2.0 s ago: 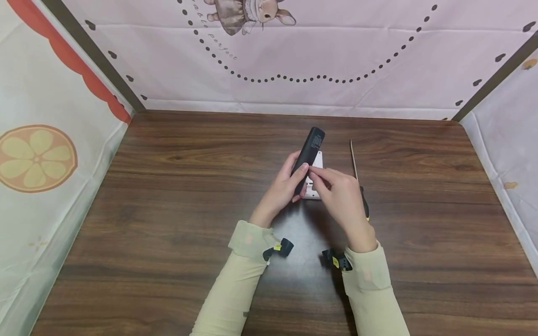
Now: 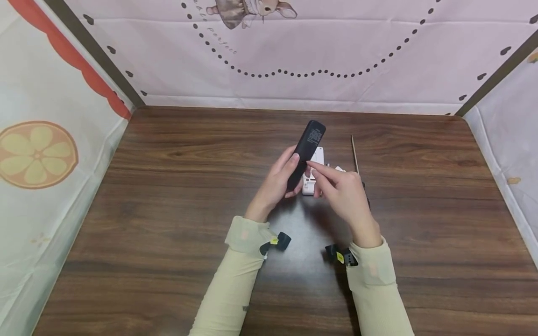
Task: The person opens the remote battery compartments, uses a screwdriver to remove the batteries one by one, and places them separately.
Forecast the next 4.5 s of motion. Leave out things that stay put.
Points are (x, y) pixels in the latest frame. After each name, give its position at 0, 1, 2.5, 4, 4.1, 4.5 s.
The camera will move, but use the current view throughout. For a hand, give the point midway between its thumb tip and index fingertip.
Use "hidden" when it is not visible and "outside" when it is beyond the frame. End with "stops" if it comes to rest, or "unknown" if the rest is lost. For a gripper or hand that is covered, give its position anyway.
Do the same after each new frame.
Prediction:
black battery cover: (297, 175) (298, 178) (300, 177) (341, 194) stops
right hand: (300, 168) (301, 170) (302, 171) (335, 181) (334, 182) (332, 185)

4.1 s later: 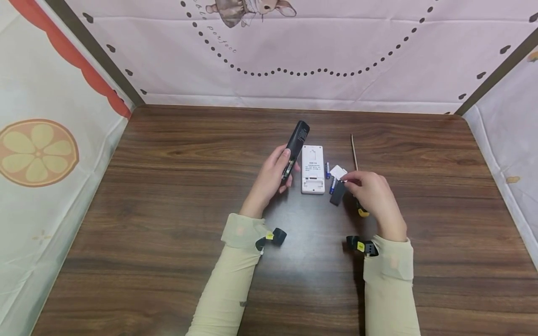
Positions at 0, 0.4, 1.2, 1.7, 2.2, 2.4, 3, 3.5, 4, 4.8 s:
black remote control: (294, 151) (295, 153) (295, 154) (295, 154) (293, 152) (289, 151) (284, 147) stops
screwdriver with black and yellow handle: (357, 173) (357, 173) (357, 173) (357, 173) (359, 173) (365, 168) (353, 159) (338, 161) (333, 162) (333, 164)
left hand: (281, 149) (282, 149) (283, 149) (283, 150) (280, 149) (278, 148) (272, 144) (267, 144) stops
right hand: (333, 181) (332, 184) (326, 184) (344, 180) (349, 181) (357, 174) (345, 168) (339, 169) (332, 172) (332, 173)

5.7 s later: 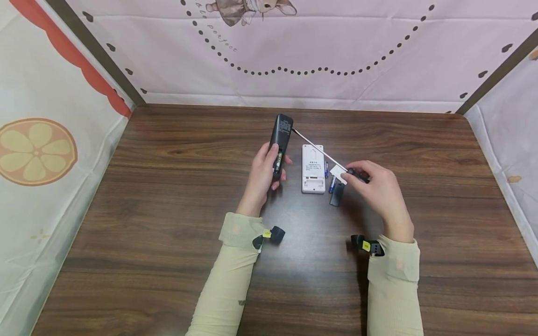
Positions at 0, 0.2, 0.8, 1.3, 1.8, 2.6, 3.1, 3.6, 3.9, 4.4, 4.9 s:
black remote control: (280, 147) (280, 147) (280, 147) (280, 147) (280, 147) (272, 145) (269, 144) (268, 145) (263, 146) (266, 150) (268, 151)
screwdriver with black and yellow handle: (336, 162) (336, 163) (336, 164) (336, 162) (337, 163) (328, 170) (324, 172) (322, 172) (318, 173) (317, 174) (321, 177)
left hand: (268, 144) (268, 144) (268, 144) (268, 145) (268, 144) (259, 142) (257, 141) (258, 143) (257, 145) (259, 148) (262, 150)
right hand: (334, 172) (333, 172) (333, 172) (333, 172) (333, 173) (327, 178) (325, 182) (321, 182) (316, 180) (314, 182) (318, 185)

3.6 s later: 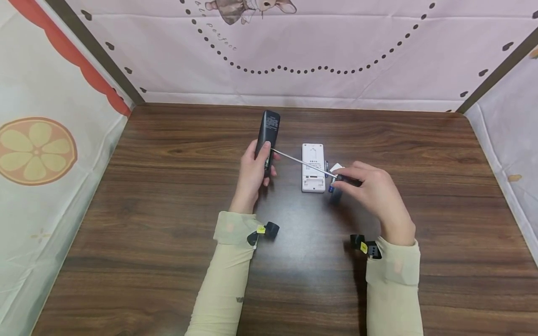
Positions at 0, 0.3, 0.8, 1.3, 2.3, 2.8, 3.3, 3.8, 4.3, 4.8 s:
left hand: (258, 142) (257, 144) (259, 148) stops

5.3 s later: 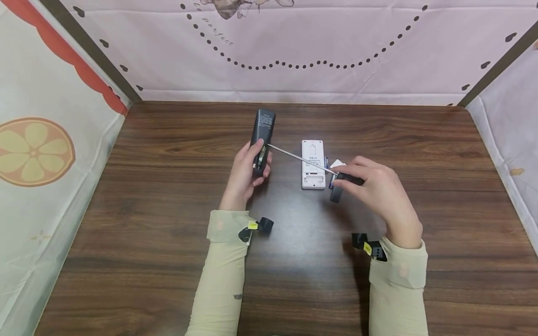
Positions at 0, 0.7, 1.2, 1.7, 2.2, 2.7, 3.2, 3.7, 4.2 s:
screwdriver with black and yellow handle: (320, 167) (309, 181) (309, 181) (312, 174) (307, 178) (308, 179) (309, 180) (310, 181) (313, 179)
right hand: (323, 180) (310, 191) (306, 190) (307, 184) (310, 188) stops

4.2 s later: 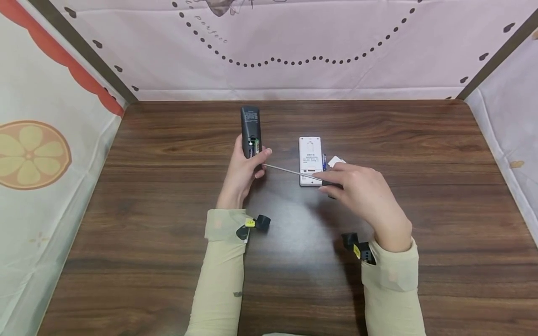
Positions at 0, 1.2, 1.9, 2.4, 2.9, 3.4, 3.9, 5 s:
screwdriver with black and yellow handle: (309, 176) (305, 174) (303, 173) (303, 174) (302, 174) (303, 174) (302, 175) (331, 154)
left hand: (251, 140) (249, 139) (246, 139) (243, 139) (242, 137) (239, 135) (241, 137) (247, 141)
right hand: (306, 185) (302, 181) (301, 181) (301, 181) (300, 182) (302, 182) (301, 183) (328, 164)

